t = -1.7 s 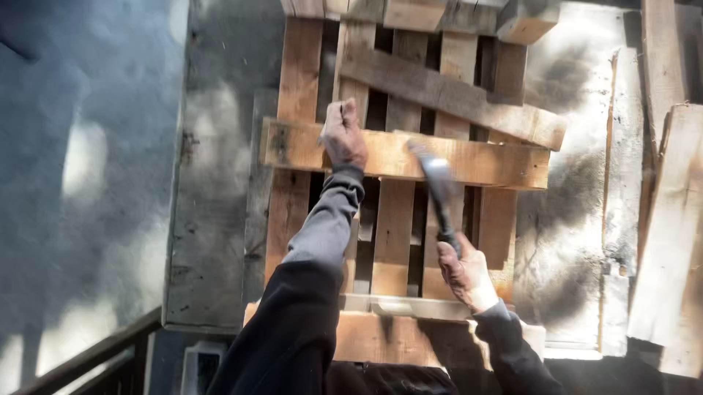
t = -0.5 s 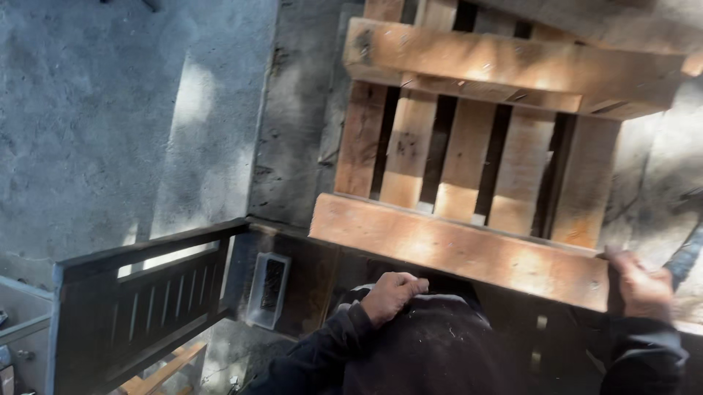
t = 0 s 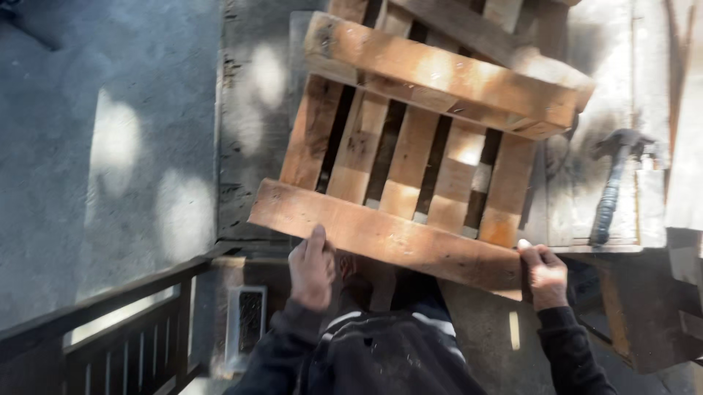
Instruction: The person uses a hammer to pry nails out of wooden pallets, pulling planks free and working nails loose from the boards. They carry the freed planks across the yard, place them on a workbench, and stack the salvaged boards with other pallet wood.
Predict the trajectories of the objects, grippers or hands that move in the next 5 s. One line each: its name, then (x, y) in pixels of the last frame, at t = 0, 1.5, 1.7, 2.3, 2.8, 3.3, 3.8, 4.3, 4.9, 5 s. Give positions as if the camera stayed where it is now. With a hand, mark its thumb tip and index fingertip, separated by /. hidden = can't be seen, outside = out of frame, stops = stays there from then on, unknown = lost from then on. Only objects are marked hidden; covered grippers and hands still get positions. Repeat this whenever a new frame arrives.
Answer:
wooden pallet: (434, 115) (341, 88) (340, 89) (370, 126) (400, 118) (394, 105) (438, 130) (429, 98) (427, 152) (430, 151)
handful of dark nails: hidden hidden (359, 125) (328, 145) (312, 186) (298, 224) (284, 258) (339, 227) (402, 190) (403, 198)
left hand: (333, 237)/(340, 256) (344, 98)/(345, 110) (365, 101)/(353, 110) (341, 133)/(337, 133) (328, 169)/(327, 167) (311, 227)/(308, 230) (292, 231)/(297, 246) (335, 171)/(330, 180) (427, 180)/(409, 186) (425, 186)/(409, 191)
right hand: (523, 249)/(521, 257) (448, 137)/(442, 127) (520, 88)/(523, 88) (477, 261)/(477, 263) (382, 250)/(378, 251) (526, 168)/(532, 172) (541, 258)/(552, 246) (542, 175)/(542, 176) (543, 183)/(544, 182) (545, 193)/(544, 194)

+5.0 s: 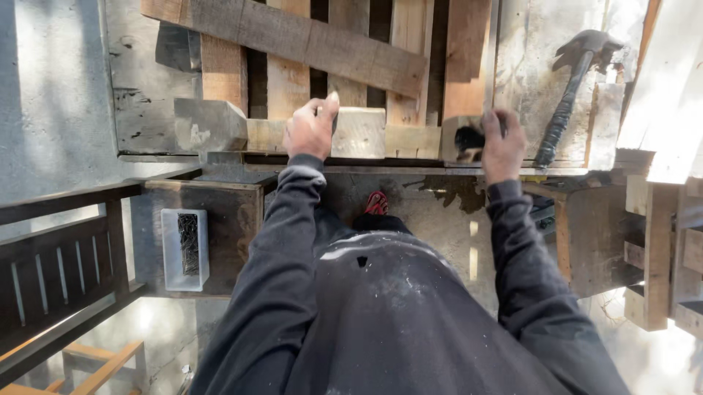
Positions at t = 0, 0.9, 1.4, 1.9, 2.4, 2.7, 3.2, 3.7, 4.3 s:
claw hammer with black grip: (568, 97) (568, 97) (568, 97) (568, 97) (568, 97) (568, 97) (556, 87) (469, 213) (420, 189)
wooden pallet: (349, 49) (343, 48) (331, 58) (331, 74) (311, 52) (330, 80) stops
handful of dark nails: (317, 111) hidden hidden hidden hidden hidden (341, 119) hidden hidden
left hand: (339, 94)/(329, 104) (222, 151)/(186, 145) (211, 157)/(193, 120) (212, 187)/(203, 135) (210, 182)/(174, 122) (288, 146)/(288, 146) (347, 110)/(345, 102) (329, 100)/(328, 83) (343, 97)/(336, 78)
right hand: (488, 107)/(490, 110) (347, 174)/(352, 119) (352, 173)/(339, 120) (360, 182)/(335, 136) (336, 177)/(323, 135) (409, 190)/(415, 176) (518, 125)/(549, 112) (456, 242)/(463, 244) (430, 223)/(433, 221)

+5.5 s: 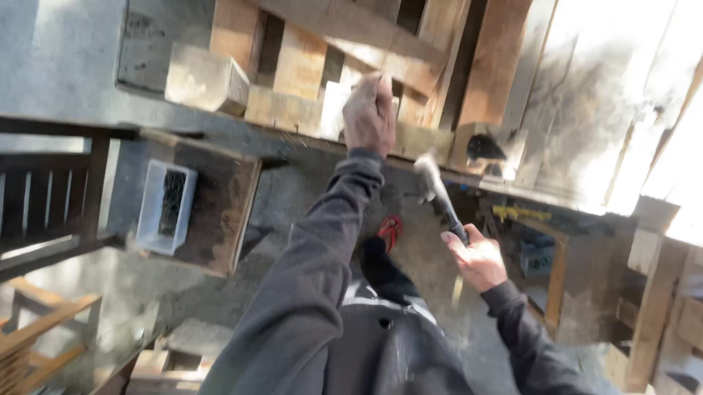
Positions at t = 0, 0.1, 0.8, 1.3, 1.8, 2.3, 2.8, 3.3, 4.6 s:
claw hammer with black grip: (443, 203) (406, 268) (428, 196) (431, 196) (439, 218) (326, 192) (319, 175) (335, 186) (373, 210)
handful of dark nails: hidden (377, 106) hidden hidden hidden hidden hidden (238, 34) (244, 32)
left hand: (383, 82)/(382, 79) (381, 83)/(380, 89) (380, 87)/(375, 94) (380, 78)/(378, 85) (388, 72)/(391, 81) (242, 18)/(246, 21) (257, 20)/(260, 25) (249, 11)/(249, 20) (253, 21)/(255, 35)
right hand: (442, 240)/(451, 241) (442, 278)/(455, 263) (433, 216)/(428, 237) (434, 215)/(425, 237) (420, 241)/(419, 252) (332, 215)/(354, 220) (313, 205)/(327, 212) (327, 202)/(320, 224) (296, 235)/(297, 224)

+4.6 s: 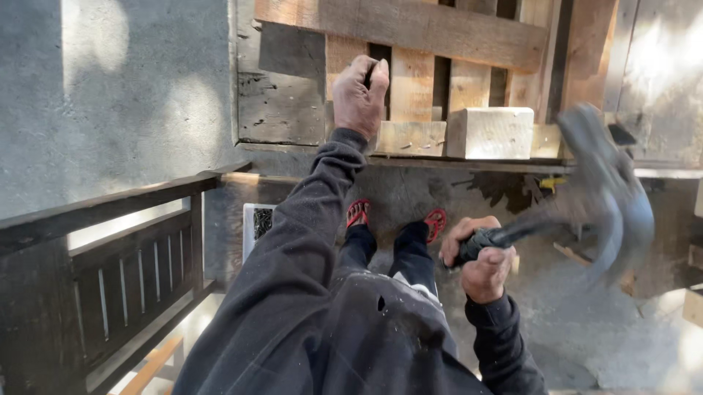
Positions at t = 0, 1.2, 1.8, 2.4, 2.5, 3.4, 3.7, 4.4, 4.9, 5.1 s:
claw hammer with black grip: (544, 217) (594, 8) (599, 23) stops
weathered brown plank: (401, 26) (401, 26) (439, 27) (449, 71) (453, 86) (477, 145) (484, 142) (499, 150) (508, 154) (522, 150)
left hand: (381, 65)/(378, 76) (332, 73)/(331, 79) (336, 49)/(332, 49) (349, 47)/(353, 46) (335, 50)/(341, 49) (507, 180)/(503, 114) (505, 166)/(488, 119) (556, 169)/(537, 146) (558, 169)/(538, 150) (574, 151)/(559, 132)
right hand: (487, 254)/(458, 242) (586, 27)/(592, 9) (499, 38)/(468, 50) (507, 98)/(475, 109) (511, 129)/(493, 122) (618, 166)/(613, 159) (620, 159)/(611, 152) (610, 158)/(600, 152) (603, 158)/(596, 155) (602, 163)/(596, 158)

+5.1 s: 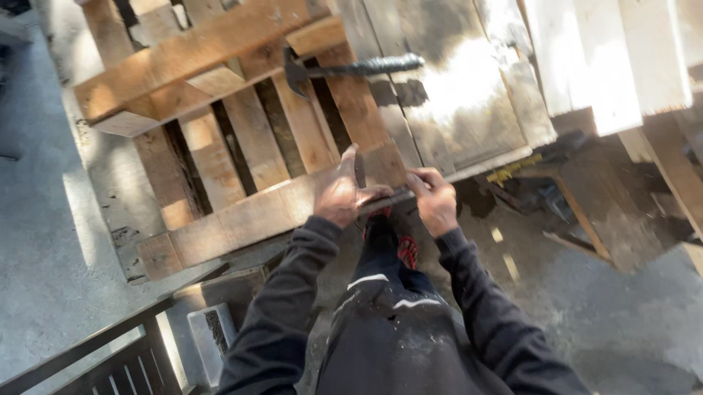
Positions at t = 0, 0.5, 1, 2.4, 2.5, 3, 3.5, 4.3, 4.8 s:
claw hammer with black grip: (349, 69) (347, 73) (388, 114) (445, 208) (446, 209) (454, 204) (452, 208) (436, 227) (377, 277)
handful of dark nails: hidden (348, 159) (330, 161) hidden hidden hidden (341, 111) (358, 151) hidden
left hand: (367, 177)/(354, 164) (340, 139)/(352, 135) (331, 131)/(335, 132) (343, 140)/(334, 129) (345, 137)/(334, 127) (343, 113)/(330, 112) (351, 113)/(342, 110) (381, 181)/(384, 177) (398, 190)/(398, 183)
right hand: (407, 174)/(406, 170) (383, 87)/(369, 62) (433, 136)/(438, 128) (421, 231)/(426, 230) (422, 231)/(426, 229) (430, 227)/(436, 226) (430, 228)/(435, 233) (407, 239)/(407, 242) (338, 301)/(335, 304)

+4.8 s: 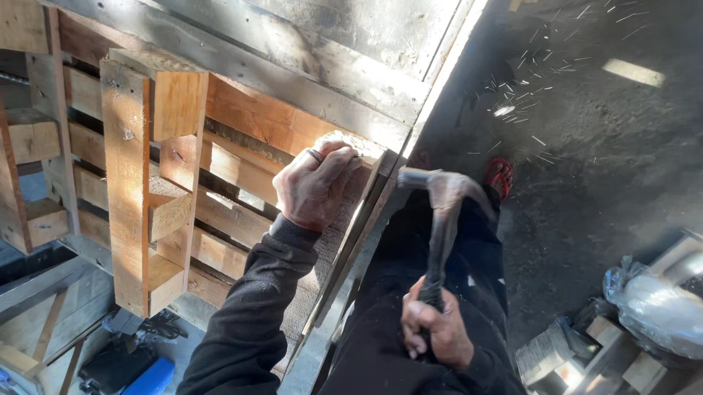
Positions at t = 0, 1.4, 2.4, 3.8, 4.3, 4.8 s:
claw hammer with black grip: (440, 241) (434, 195) (472, 169) hidden (504, 126) (442, 153)
left hand: (361, 160)/(355, 152) (365, 116)/(365, 109) (347, 136)/(345, 124) (263, 140)/(252, 135) (259, 133)/(263, 128) (301, 145)/(300, 142)
right hand: (414, 304)/(415, 306) (466, 249)/(479, 244) (465, 238)/(477, 230) outside (506, 263)/(502, 228) (471, 220)/(481, 218)

